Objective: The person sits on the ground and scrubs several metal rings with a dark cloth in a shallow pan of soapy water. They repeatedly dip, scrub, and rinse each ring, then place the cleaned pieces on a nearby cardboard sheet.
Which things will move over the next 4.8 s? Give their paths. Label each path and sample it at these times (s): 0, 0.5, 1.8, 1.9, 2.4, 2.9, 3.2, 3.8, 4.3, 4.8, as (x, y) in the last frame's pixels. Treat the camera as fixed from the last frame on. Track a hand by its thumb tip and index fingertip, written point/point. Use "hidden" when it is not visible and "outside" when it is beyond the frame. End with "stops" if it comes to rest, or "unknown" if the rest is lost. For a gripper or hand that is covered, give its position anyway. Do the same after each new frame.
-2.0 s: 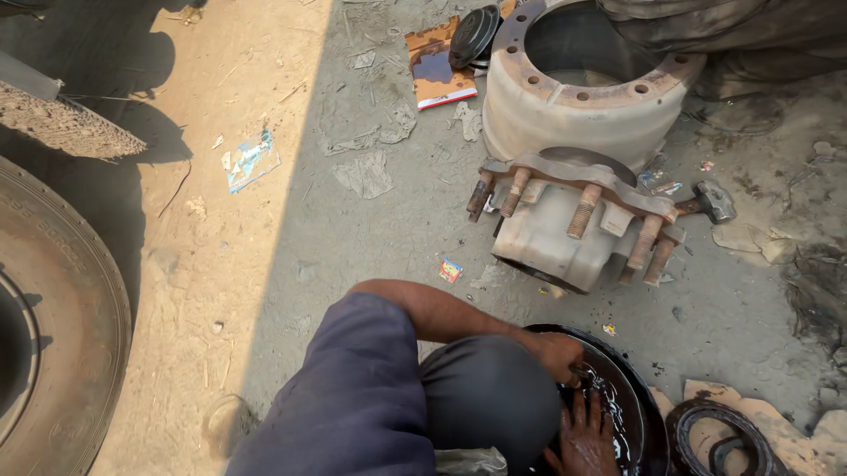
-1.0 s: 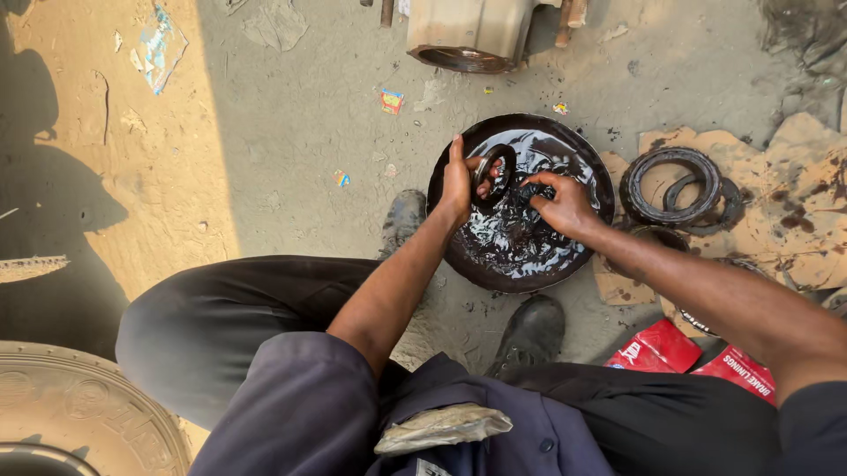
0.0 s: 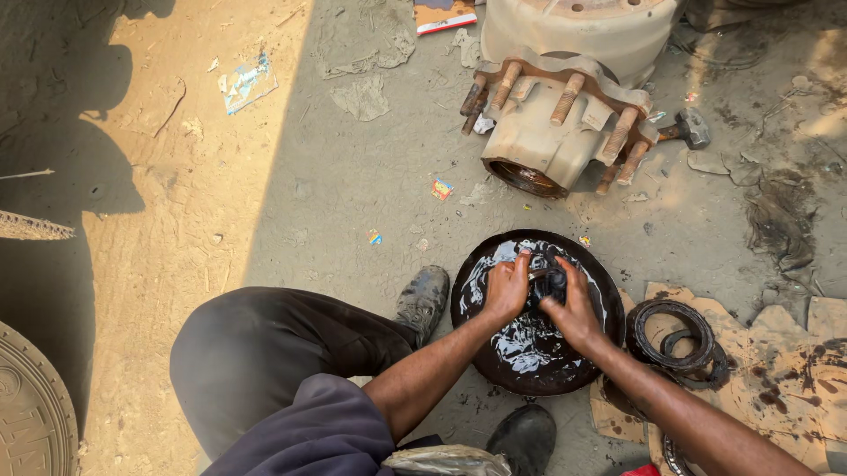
dark wet cloth: (552, 282) hidden (556, 297) (546, 301) (533, 334) (578, 381) (578, 381) (578, 381) (578, 381) (596, 351)
smooth dark metal ring: (535, 274) hidden (565, 274) (564, 272) (583, 292) (753, 432) outside outside outside outside
left hand: (527, 252)/(522, 287) (543, 256)/(534, 284) (517, 241)/(543, 252) (518, 242)/(544, 252) (571, 263)/(576, 271) (745, 380)/(726, 379) outside (646, 345)/(641, 348) (607, 347)/(595, 327) (580, 358)/(588, 329)
right hand: (550, 304)/(561, 260) (545, 302)/(551, 264) (554, 286)/(547, 290) (551, 290)/(537, 292) (523, 344)/(558, 325) (712, 438)/(765, 422) outside outside outside (770, 438)/(770, 429)

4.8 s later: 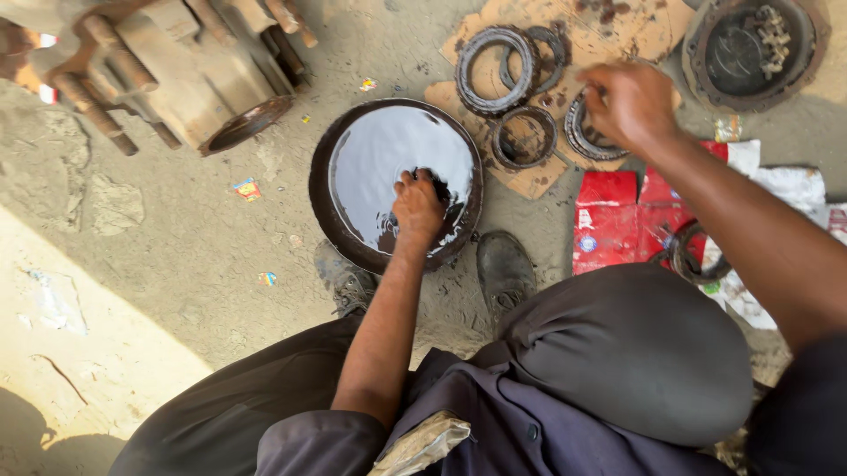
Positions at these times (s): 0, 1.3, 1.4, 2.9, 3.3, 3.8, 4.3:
dark wet cloth: (431, 196) (394, 217) (405, 223) hidden (412, 180) (395, 187) (415, 202)
notched metal lock ring: (533, 59) (482, 161) (473, 172) (448, 165) (455, 172) (446, 176) (436, 178)
left hand: (441, 202)/(421, 175) (431, 227)/(422, 187) (436, 218)/(427, 188) (392, 152)/(400, 153) (408, 157)/(416, 156) (402, 163)/(405, 161) (394, 164)/(416, 169)
right hand: (588, 94)/(583, 86) (467, 170)/(473, 173) (455, 177)/(462, 183) (442, 173)/(435, 167) (442, 175)/(440, 176) (437, 181)/(430, 182) (435, 186)/(426, 182)

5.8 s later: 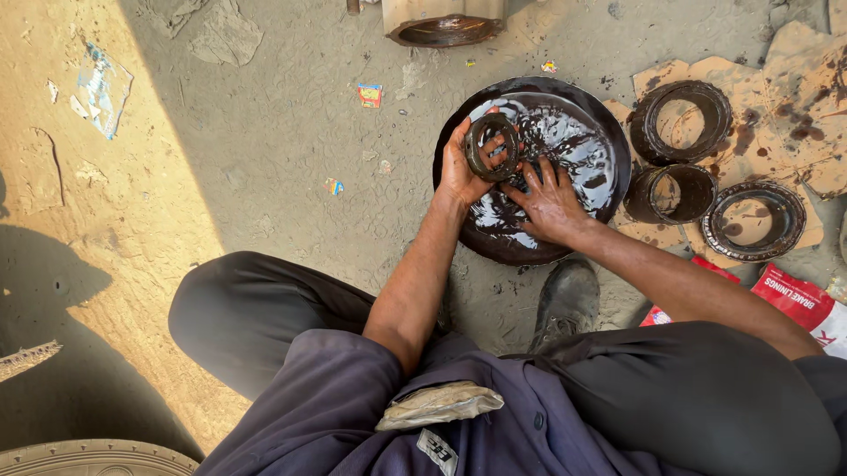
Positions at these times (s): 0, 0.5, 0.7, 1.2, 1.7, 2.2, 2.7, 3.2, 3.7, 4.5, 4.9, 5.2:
dark wet cloth: (532, 175) (520, 149) (510, 146) (548, 151) (521, 129) (527, 172) (541, 129) (544, 158) (543, 152) (524, 157) (537, 163) (531, 186)
notched metal lock ring: (492, 147) (500, 152) (501, 149) (528, 158) (524, 166) (521, 149) (523, 156) (495, 142) (500, 150) (513, 160) (528, 152) (526, 150)
left hand: (465, 116)/(497, 107) (488, 126)/(511, 123) (493, 123)/(518, 124) (504, 120)/(532, 123) (504, 127)/(525, 136) (506, 115)/(527, 114) (514, 124)/(532, 125) (473, 109)/(501, 103) (488, 116)/(504, 113) (513, 123)/(525, 136) (526, 136)/(535, 131) (527, 133)/(533, 125)
right hand: (533, 208)/(515, 179) (521, 140)/(527, 122) (512, 172)/(511, 151) (561, 163)/(552, 142) (524, 141)/(524, 121) (529, 176)/(535, 178) (538, 126)/(551, 126) (536, 189)/(538, 148) (538, 166)/(542, 144) (532, 164)/(536, 146) (526, 163)/(532, 164) (525, 172)/(525, 176)

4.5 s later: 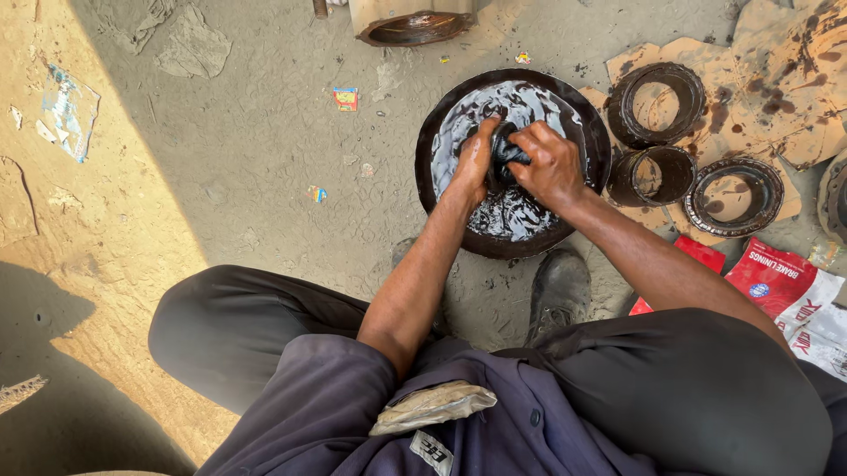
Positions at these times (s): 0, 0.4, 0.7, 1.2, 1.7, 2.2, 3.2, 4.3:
dark wet cloth: (508, 152) (522, 157) (518, 181) (518, 160) (532, 174) (499, 146) (522, 153) (486, 149)
notched metal lock ring: (498, 156) (512, 148) (510, 145) (475, 146) (478, 155) (490, 162) (466, 155) (482, 157)
left hand: (495, 119)/(509, 131) (509, 131)/(518, 126) (509, 128)/(516, 120) (457, 115)/(472, 116) (463, 121)/(480, 129) (488, 132)/(493, 139) (442, 128)/(472, 127) (474, 130)/(489, 126)
right hand: (517, 159)/(519, 140) (511, 158)/(518, 159) (512, 167)/(512, 171) (504, 194)/(502, 151) (524, 166)/(520, 146) (495, 157)/(503, 124) (517, 189)/(524, 140) (484, 163)/(483, 146)

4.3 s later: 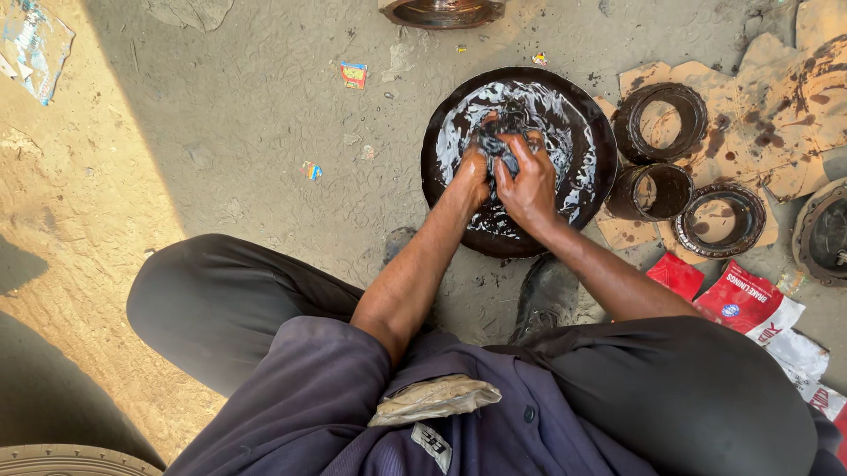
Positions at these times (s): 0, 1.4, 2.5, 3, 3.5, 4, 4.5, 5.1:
dark wet cloth: (503, 143) (544, 150) (513, 163) (528, 146) (511, 193) (505, 205) stops
notched metal lock ring: (492, 152) (505, 133) (513, 147) (525, 139) (520, 125) (518, 129) (510, 131) (526, 140)
left hand: (488, 124)/(502, 122) (488, 101)/(507, 114) (500, 111)/(513, 120) (515, 116)/(530, 116) (500, 96)/(523, 101) (479, 93)/(528, 99) (473, 103)/(509, 108) (484, 126)/(521, 139)
right hand: (499, 157)/(501, 139) (537, 157)/(551, 142) (520, 179)/(512, 153) (520, 158)/(527, 148) (514, 198)/(518, 184) (524, 181)/(533, 167) (533, 170)/(548, 140) (538, 165)/(546, 141)

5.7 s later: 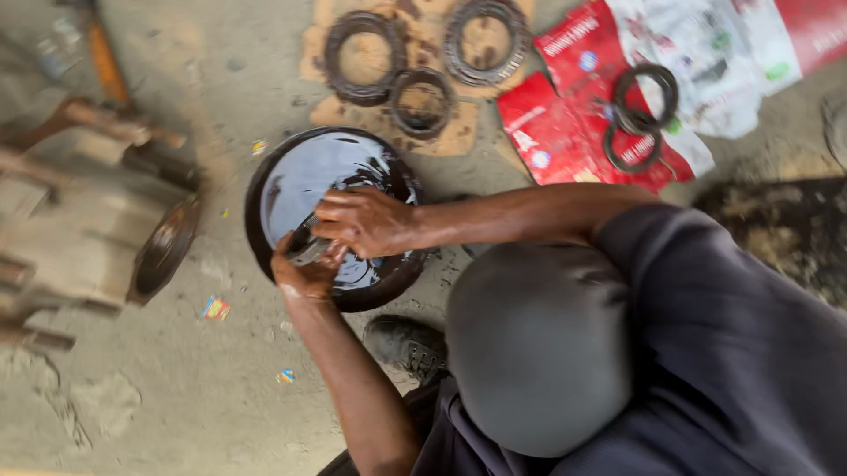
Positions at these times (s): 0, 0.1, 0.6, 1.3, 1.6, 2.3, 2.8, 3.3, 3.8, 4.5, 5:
dark wet cloth: (366, 248) (366, 248) (366, 248) (366, 248) (366, 248) (366, 248) (366, 248) (364, 237) (319, 227) (312, 250) (314, 235)
notched metal lock ring: (310, 239) (320, 239) (534, 105) (691, 82) (684, 86) (658, 90) (649, 83) (649, 83) hidden hidden hidden
cylindrical metal sleeve: (421, 102) (421, 102) (421, 102) (421, 102) (421, 102) (421, 102) (421, 102) (407, 119) (391, 126) (370, 218) (357, 223)
left hand: (290, 237)/(311, 224) (289, 235)/(308, 227) (289, 233)/(303, 227) (295, 235)/(305, 228) (296, 234)/(307, 227) (299, 231)/(310, 224) (348, 216)/(338, 217) (377, 248)/(340, 221) (357, 245)/(328, 216) (342, 263)/(314, 248) (327, 231)/(310, 229)
right hand: (338, 234)/(316, 229) (349, 233)/(332, 224) (533, 126)/(536, 108) (691, 102)/(709, 87) (673, 111)/(693, 95) (634, 126)/(651, 110) (547, 87)/(542, 72) (429, 159)/(421, 142) (396, 119)/(389, 115) (357, 211)/(350, 213) (361, 218)/(357, 218)

